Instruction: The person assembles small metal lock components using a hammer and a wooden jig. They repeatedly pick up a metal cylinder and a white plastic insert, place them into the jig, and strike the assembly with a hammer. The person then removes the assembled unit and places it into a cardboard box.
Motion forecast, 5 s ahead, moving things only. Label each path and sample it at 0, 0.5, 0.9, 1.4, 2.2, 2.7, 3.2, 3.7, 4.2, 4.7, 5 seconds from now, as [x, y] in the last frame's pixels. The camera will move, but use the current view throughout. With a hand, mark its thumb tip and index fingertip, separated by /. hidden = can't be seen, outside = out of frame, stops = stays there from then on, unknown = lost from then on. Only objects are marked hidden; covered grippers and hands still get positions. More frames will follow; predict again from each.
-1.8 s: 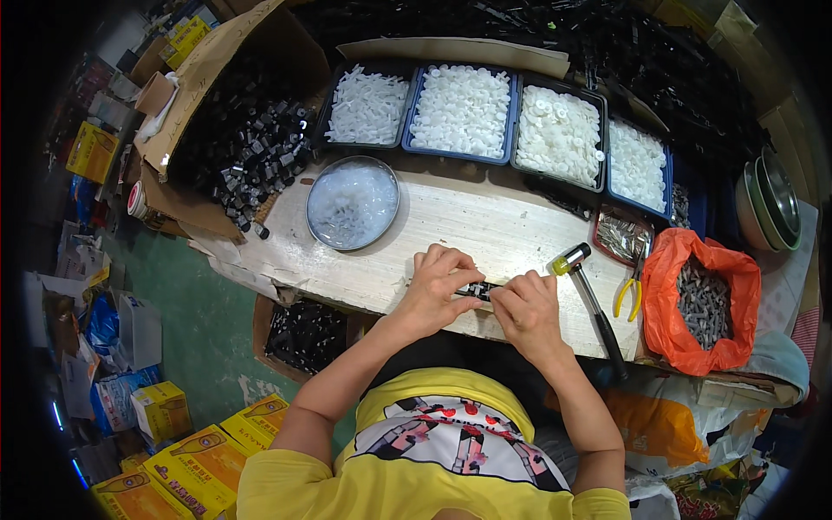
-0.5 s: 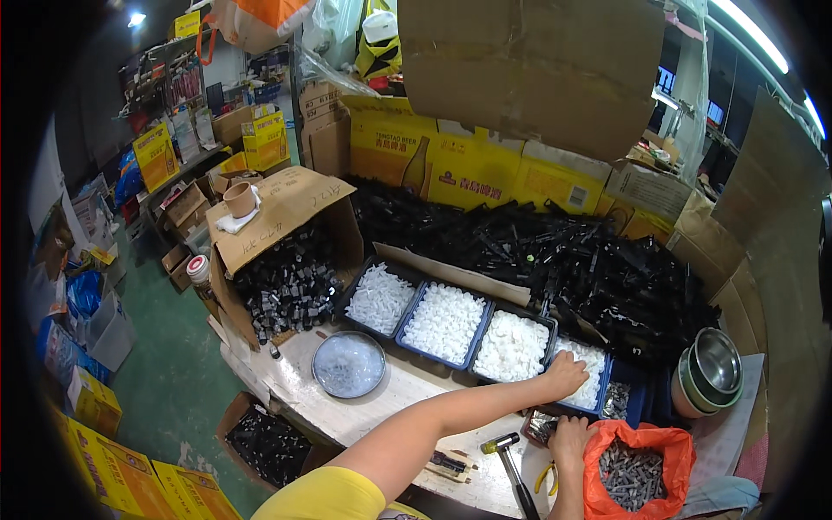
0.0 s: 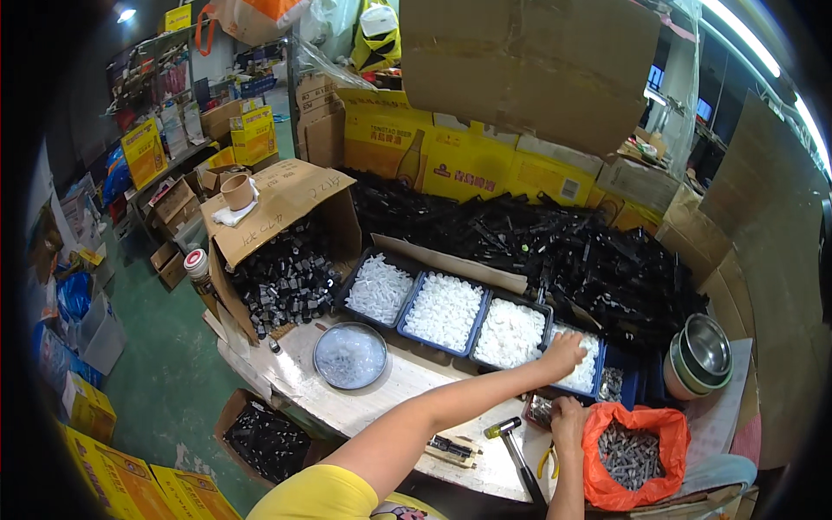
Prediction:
small white plastic wheel: [581, 343] [483, 411] [465, 419] [455, 429] hidden hidden hidden hidden hidden hidden hidden
small metal pin: hidden [502, 416] [474, 415] [458, 427] hidden hidden hidden hidden hidden hidden hidden
white plastic insert: hidden hidden hidden hidden hidden hidden hidden hidden [398, 278] [338, 333] [342, 357]
gray metal bar: hidden hidden hidden hidden hidden hidden hidden hidden hidden [625, 447] [581, 438]
left hand: [580, 361]/[576, 360] [478, 402]/[485, 403] [458, 419]/[463, 412] [447, 429]/[451, 424] [429, 444]/[432, 439] [436, 447]/[439, 439] [426, 399]/[428, 387] [386, 289]/[392, 287] [386, 293]/[393, 293] [341, 336]/[341, 331] [341, 360]/[340, 357]
right hand: [557, 410]/[555, 407] [505, 414]/[510, 409] [479, 408]/[483, 405] [459, 416]/[461, 413] [446, 449]/[447, 445] [569, 439]/[570, 438] [625, 463]/[637, 455] [628, 457]/[634, 453] [633, 456]/[639, 451] [621, 452]/[625, 447] [584, 442]/[588, 436]

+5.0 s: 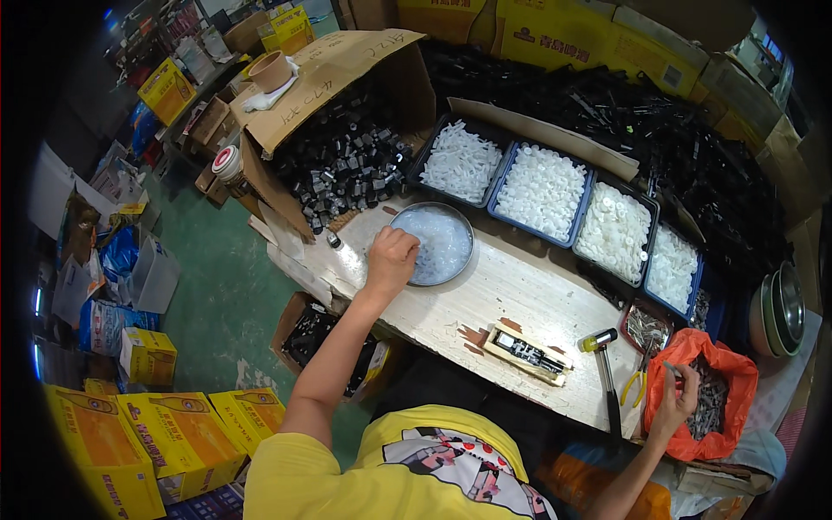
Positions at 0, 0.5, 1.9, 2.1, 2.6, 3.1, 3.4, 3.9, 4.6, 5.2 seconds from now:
mallet with yellow tip and black handle: [607, 378] [607, 378] [607, 378] [607, 378] [607, 378] [607, 378] [607, 378] [605, 372] [580, 393] [575, 377]
black lock housing: [528, 352] [528, 352] [534, 359] [532, 359] [532, 360] [540, 361] [545, 363] [538, 360] stops
white plastic insert: [416, 247] [440, 273] hidden hidden hidden hidden hidden hidden hidden hidden
gray metal bar: [673, 370] [566, 348] [552, 365] [550, 365] [546, 364] [549, 365] hidden hidden hidden hidden
black lock cover: hidden hidden hidden hidden [605, 291] [578, 286] [564, 317] [540, 358] [533, 353] [534, 353]
left hand: [415, 250]/[415, 246] [443, 278]/[445, 270] [522, 360]/[532, 341] [522, 360]/[531, 344] [518, 360]/[524, 356] [522, 358]/[526, 352] [539, 345]/[550, 315] [500, 354]/[523, 345] [493, 354]/[527, 357] [494, 346]/[535, 332]
right hand: [671, 375]/[677, 369] [571, 360]/[578, 350] [560, 371]/[560, 370] [557, 370]/[558, 370] [556, 367]/[562, 372] [587, 304]/[593, 288] [557, 337]/[558, 317] [603, 373]/[606, 366] [579, 399]/[586, 383] [565, 381]/[572, 373]

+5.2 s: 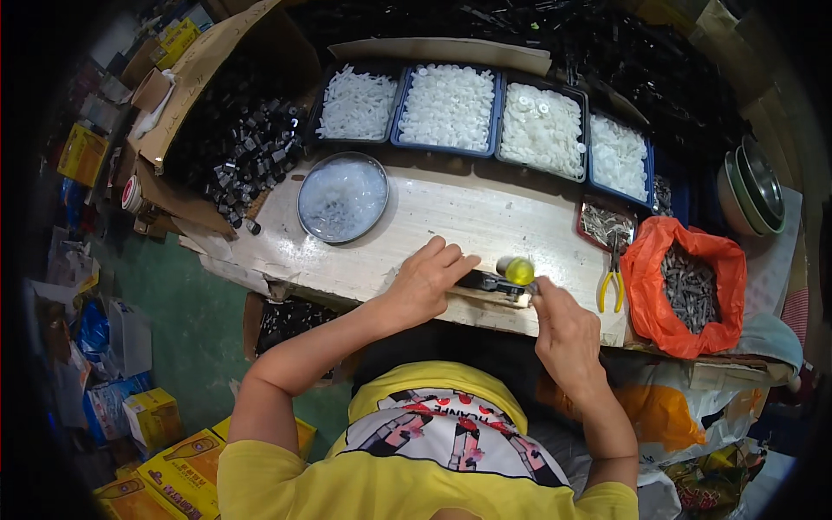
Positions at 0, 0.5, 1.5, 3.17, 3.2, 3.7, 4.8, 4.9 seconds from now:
mallet with yellow tip and black handle: [538, 295] [489, 259] [560, 287] stops
yellow-handled pliers: [612, 277] [612, 277] [611, 276] [618, 268] [620, 267] [625, 252] stops
black lock housing: [486, 282] [464, 277] [449, 281] hidden hidden hidden hidden hidden
black lock cover: [486, 279] [464, 276] [449, 279] hidden hidden hidden hidden hidden
left hand: [442, 284]/[480, 257] [437, 295]/[421, 242] [459, 254]/[466, 236] [267, 227]/[253, 225] [267, 225]/[254, 225] [271, 236]/[270, 228] [271, 245]/[272, 238] [272, 246]/[272, 240]
right hand: [528, 302]/[534, 291] [479, 273]/[488, 267] [597, 280]/[606, 282] [614, 273]/[626, 277] [615, 270]/[627, 273] [537, 94]/[541, 87] [465, 31]/[454, 19] [472, 22]/[460, 10]

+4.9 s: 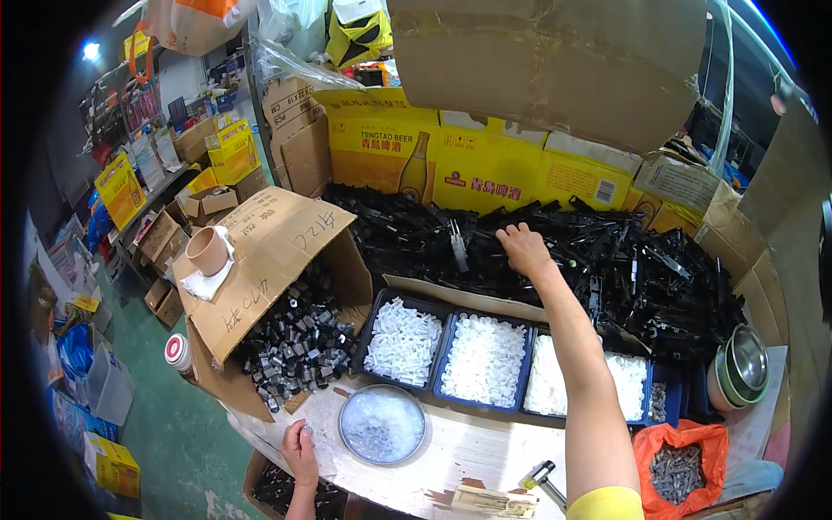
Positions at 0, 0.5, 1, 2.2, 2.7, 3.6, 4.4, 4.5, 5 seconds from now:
bunch of black lock housings: [517, 242] [531, 333] [497, 442] stops
bunch of black lock housings: hidden hidden hidden hidden hidden hidden [515, 236] [521, 235] [570, 231]
left hand: [304, 431]/[304, 424] [302, 428]/[302, 419] [302, 418]/[302, 408] [300, 418]/[297, 409] [302, 418]/[298, 408] [306, 428]/[304, 421] [303, 436]/[301, 430] [303, 436]/[301, 429] [304, 428]/[303, 422]
right hand: [511, 252]/[502, 239] [550, 332]/[535, 315] [515, 437]/[506, 409] [496, 464]/[491, 451] [529, 451]/[527, 443] [542, 285]/[544, 273] [507, 246]/[508, 239] [513, 243]/[513, 238] [573, 239]/[568, 223]

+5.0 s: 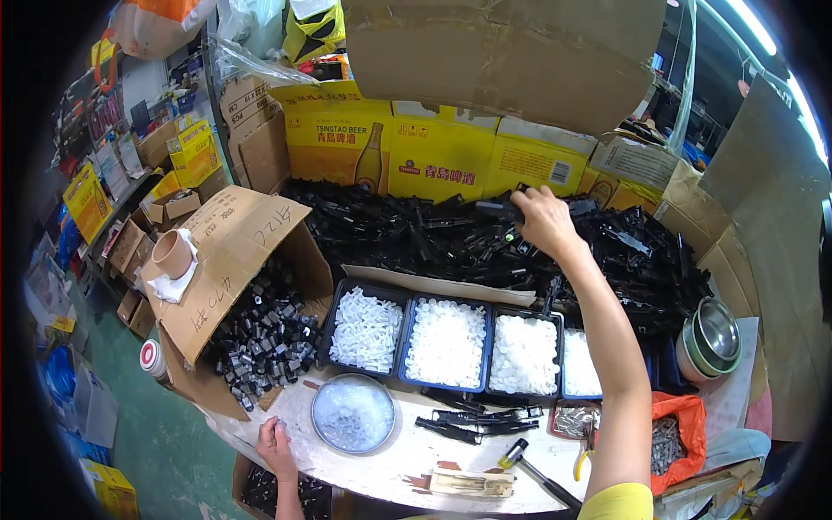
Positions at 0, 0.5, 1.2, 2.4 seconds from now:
bunch of black lock housings: [520, 212] [482, 421] [491, 428] [491, 428]
left hand: [279, 427]/[277, 420] [278, 420]/[276, 412] [278, 415]/[274, 408] [275, 402]/[274, 396]
right hand: [523, 219]/[517, 204] [473, 429]/[472, 419] [429, 515]/[412, 503] [573, 476]/[580, 468]

